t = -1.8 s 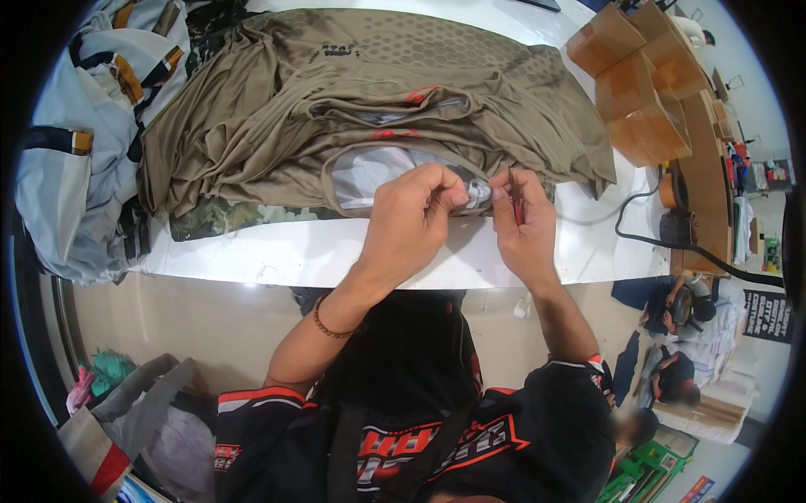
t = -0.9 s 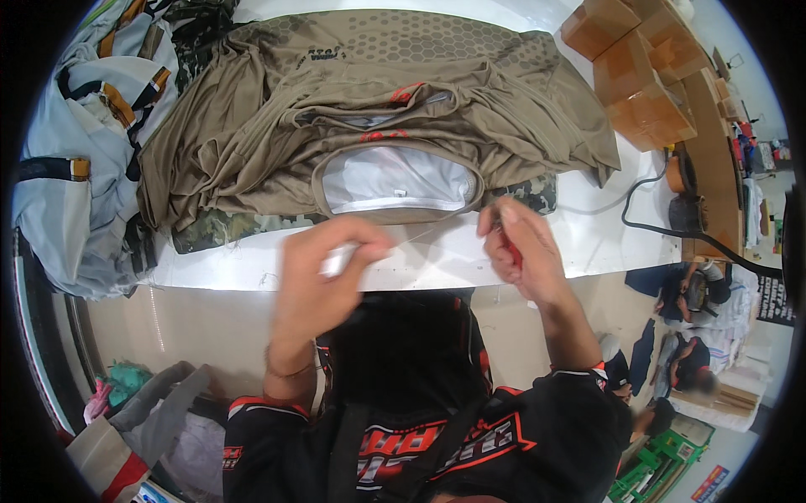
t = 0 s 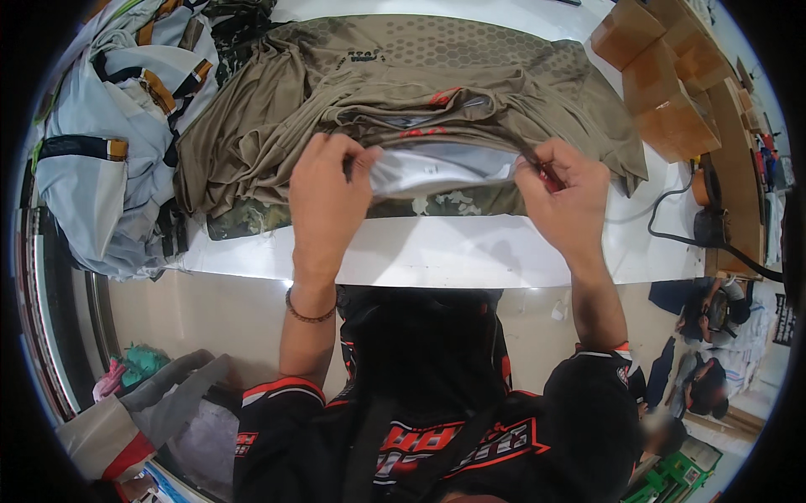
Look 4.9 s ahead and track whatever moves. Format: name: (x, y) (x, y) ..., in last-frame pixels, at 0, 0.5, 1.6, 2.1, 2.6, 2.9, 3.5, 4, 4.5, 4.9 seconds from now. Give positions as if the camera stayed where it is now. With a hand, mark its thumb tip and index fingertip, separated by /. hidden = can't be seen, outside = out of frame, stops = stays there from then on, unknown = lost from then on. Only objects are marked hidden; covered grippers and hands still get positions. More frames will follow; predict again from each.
khaki printed jerseys: (409, 119) (411, 121) (430, 124) (429, 125) (431, 124) (429, 125) (414, 124) (398, 102) (393, 106) (409, 110)
red thread snips: (544, 174) (520, 187) (554, 202) (547, 202) (554, 203) (522, 212) (516, 147) (507, 101) (539, 74) (614, 147)
left hand: (375, 153)/(356, 160) (409, 282)/(415, 256) (485, 214)/(484, 197) (481, 212)/(483, 194) (483, 199)/(479, 190) (476, 190)/(468, 189) (166, 190)/(147, 180) (364, 212)/(369, 175) (359, 125)/(337, 53) (294, 181)/(342, 95)
right hand: (521, 164)/(530, 171) (493, 182)/(501, 183) (518, 208)/(518, 207) (517, 210)/(517, 207) (519, 207)/(523, 203) (499, 219)/(518, 205) (493, 210)/(497, 193) (487, 112)/(497, 97) (506, 79)/(523, 69) (589, 171)/(571, 157)

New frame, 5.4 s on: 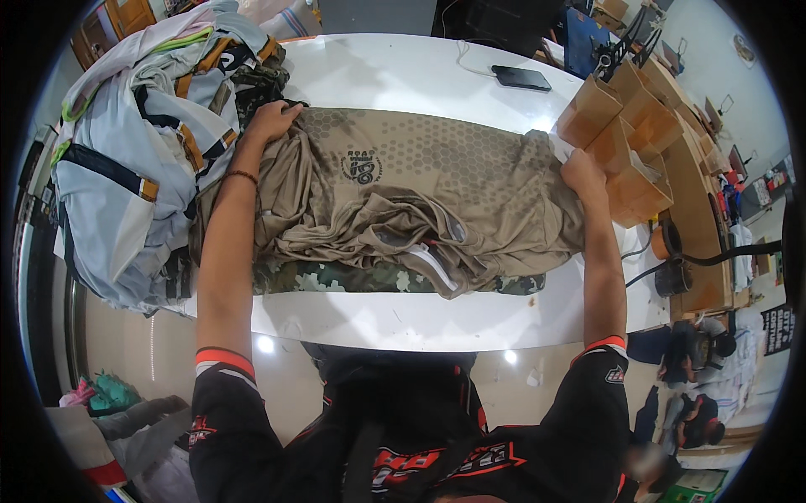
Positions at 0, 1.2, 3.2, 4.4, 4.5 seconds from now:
khaki printed jerseys: (416, 195) (401, 196) (360, 182) (394, 216) (396, 221)
left hand: (302, 105)/(285, 109) (308, 126)/(326, 88) unknown
right hand: (566, 161)/(571, 160) (570, 172)/(583, 163) (721, 82)/(699, 70) (469, 79)/(422, 108) (462, 85)/(425, 103)

